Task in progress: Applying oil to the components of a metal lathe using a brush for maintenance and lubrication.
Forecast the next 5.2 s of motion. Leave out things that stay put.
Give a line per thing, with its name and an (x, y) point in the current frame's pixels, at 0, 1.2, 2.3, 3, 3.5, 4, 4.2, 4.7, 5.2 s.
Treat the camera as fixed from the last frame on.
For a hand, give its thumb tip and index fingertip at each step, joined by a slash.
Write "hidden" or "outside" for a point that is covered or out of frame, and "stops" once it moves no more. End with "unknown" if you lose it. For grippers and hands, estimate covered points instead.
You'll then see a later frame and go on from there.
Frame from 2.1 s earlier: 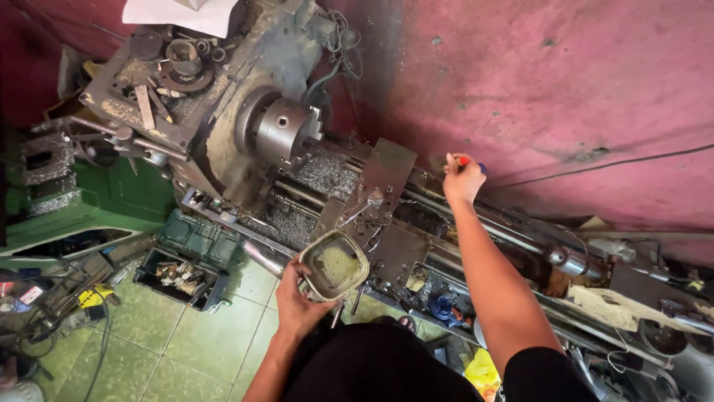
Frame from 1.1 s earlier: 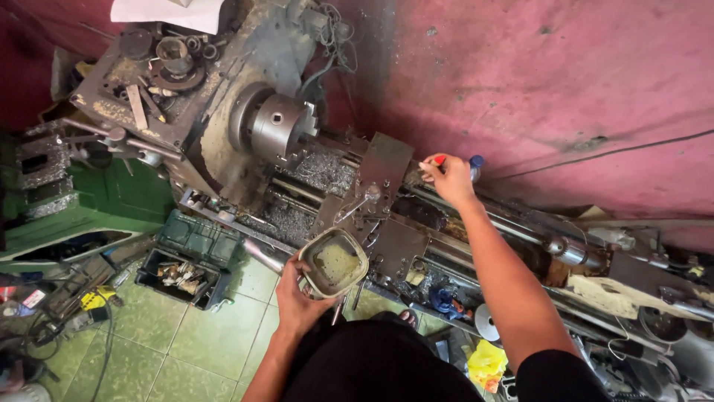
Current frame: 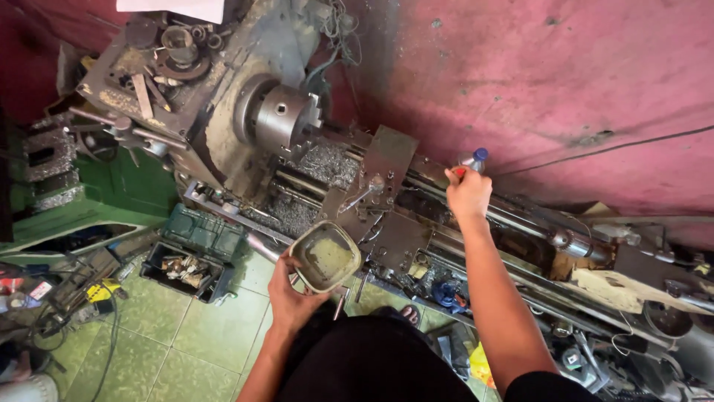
square plastic oil container: (325, 257) (313, 269) (317, 263) (344, 263) (372, 262) (357, 266) (353, 266) (364, 265) (364, 266)
small red-handled brush: (453, 174) (441, 177) (462, 204) (447, 208) (527, 232) (490, 210) (456, 204) (533, 233) (489, 218)
left hand: (335, 285)/(301, 256) (324, 296)/(290, 272) (326, 293)/(289, 255) (349, 293)/(320, 262) (372, 294)/(346, 261) (361, 300)/(330, 260) (356, 298)/(325, 253) (367, 297)/(337, 250) (367, 300)/(338, 253)
right hand: (449, 170)/(452, 176) (440, 174)/(440, 174) (469, 208)/(465, 201) (454, 214)/(447, 202) (530, 245)/(524, 231) (491, 221)/(487, 209) (459, 217)/(454, 199) (530, 231)/(529, 227) (483, 226)/(485, 215)

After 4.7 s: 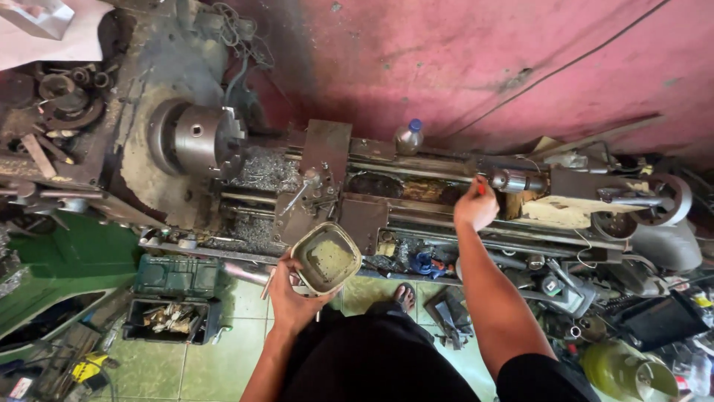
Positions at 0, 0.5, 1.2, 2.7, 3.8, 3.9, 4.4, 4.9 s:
square plastic oil container: (326, 258) (327, 259) (321, 265) (312, 271) (310, 274) (313, 275) (317, 273) (319, 275)
small red-handled brush: (481, 182) (439, 180) (494, 193) (488, 190) (499, 198) (468, 194) (448, 190) (446, 188)
left hand: (337, 288)/(295, 252) (338, 291)/(297, 254) (332, 293)/(296, 272) (323, 302)/(285, 283) (324, 304)/(287, 278) (324, 303)/(288, 284) (327, 302)/(293, 282) (332, 305)/(294, 277)
right hand: (478, 181)/(476, 177) (435, 189)/(434, 178) (495, 187)/(496, 186) (490, 186)/(485, 188) (496, 194)/(502, 190) (466, 193)/(460, 191) (450, 194)/(443, 192) (445, 187)/(438, 197)

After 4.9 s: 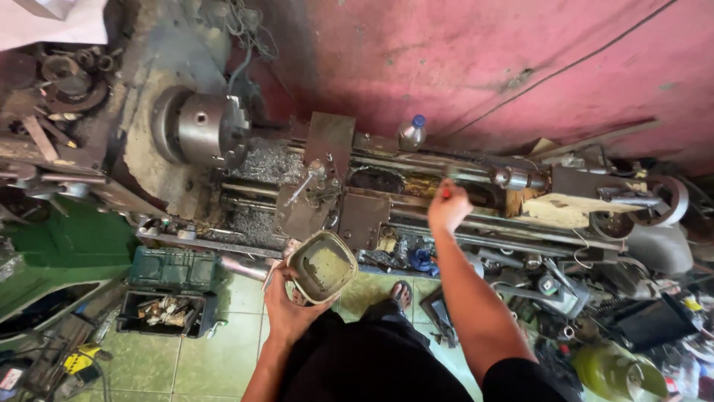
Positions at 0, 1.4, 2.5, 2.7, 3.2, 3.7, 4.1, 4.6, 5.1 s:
square plastic oil container: (322, 267) (301, 272) (312, 265) (314, 264) (309, 272) (302, 276) (301, 277) (314, 268) (316, 263)
small red-handled brush: (448, 184) (427, 184) (380, 163) (375, 164) (360, 167) (412, 167) (408, 169) (405, 199) (429, 181)
left hand: (335, 297)/(297, 268) (315, 300)/(275, 277) (326, 295)/(285, 265) (328, 295)/(287, 262) (323, 302)/(281, 272) (314, 305)/(276, 280) (316, 307)/(271, 274) (327, 298)/(286, 265) (327, 294)/(289, 272)
right hand: (448, 183)/(440, 193) (427, 183)/(427, 177) (376, 164)/(373, 160) (382, 167)/(374, 161) (377, 174)/(359, 160) (423, 175)/(410, 165) (419, 177)/(407, 170) (416, 200)/(404, 194) (428, 190)/(423, 180)

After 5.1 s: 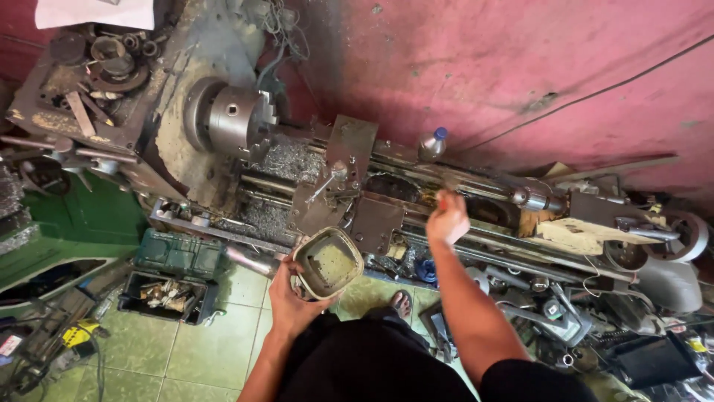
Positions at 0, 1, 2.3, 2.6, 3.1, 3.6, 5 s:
square plastic oil container: (328, 262) (332, 262) (340, 261) (345, 266) (344, 267) (339, 260) (334, 261)
small red-handled brush: (446, 194) (437, 195) (462, 212) (480, 200) (483, 220) (488, 220) (427, 197)
left hand: (336, 295)/(302, 268) (340, 292)/(306, 264) (346, 292)/(316, 266) (349, 296)/(320, 269) (351, 299)/(320, 268) (346, 290)/(314, 265) (340, 291)/(307, 266)
right hand: (444, 204)/(440, 193) (441, 204)/(432, 191) (472, 217)/(458, 206) (486, 206)/(473, 193) (489, 232)/(478, 218) (493, 236)/(482, 219) (437, 203)/(424, 193)

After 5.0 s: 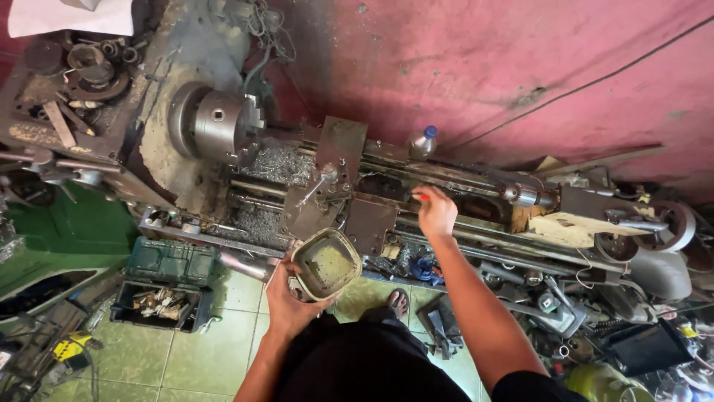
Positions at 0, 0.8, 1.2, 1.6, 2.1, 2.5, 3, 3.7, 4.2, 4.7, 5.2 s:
small red-handled brush: (417, 195) (407, 189) (393, 184) (387, 167) (377, 182) (375, 199) (386, 169) (415, 204) (480, 211) (502, 215) (463, 180)
right hand: (428, 200)/(414, 191) (411, 192)/(400, 184) (396, 183)/(390, 183) (400, 175)/(384, 166) (385, 189)/(373, 179) (385, 205)/(371, 194) (393, 176)/(380, 167) (421, 204)/(411, 199) (476, 215)/(483, 204) (503, 207)/(504, 207) (472, 183)/(456, 184)

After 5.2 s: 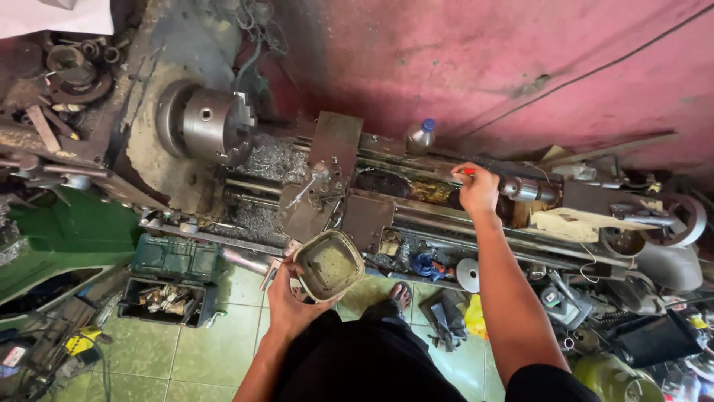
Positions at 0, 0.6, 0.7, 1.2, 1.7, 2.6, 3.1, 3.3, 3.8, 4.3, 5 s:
small red-handled brush: (461, 173) (480, 192) (479, 189) (491, 200) (495, 208) (472, 195) (462, 182) (449, 190) (441, 176) (435, 169) (409, 180)
left hand: (337, 295)/(305, 272) (333, 293)/(298, 267) (333, 292)/(297, 269) (340, 292)/(308, 265) (346, 293)/(313, 255) (336, 293)/(301, 259) (336, 296)/(301, 267) (335, 296)/(301, 271) (331, 295)/(296, 270) (327, 297)/(292, 273) (327, 299)/(290, 271)
right hand: (471, 176)/(454, 177) (485, 204)/(473, 190) (484, 194)/(471, 184) (496, 208)/(486, 196) (498, 214)/(490, 205) (478, 214)/(466, 195) (466, 184)/(455, 180) (459, 197)/(443, 189) (448, 182)/(437, 174) (445, 182)/(429, 168) (412, 186)/(402, 180)

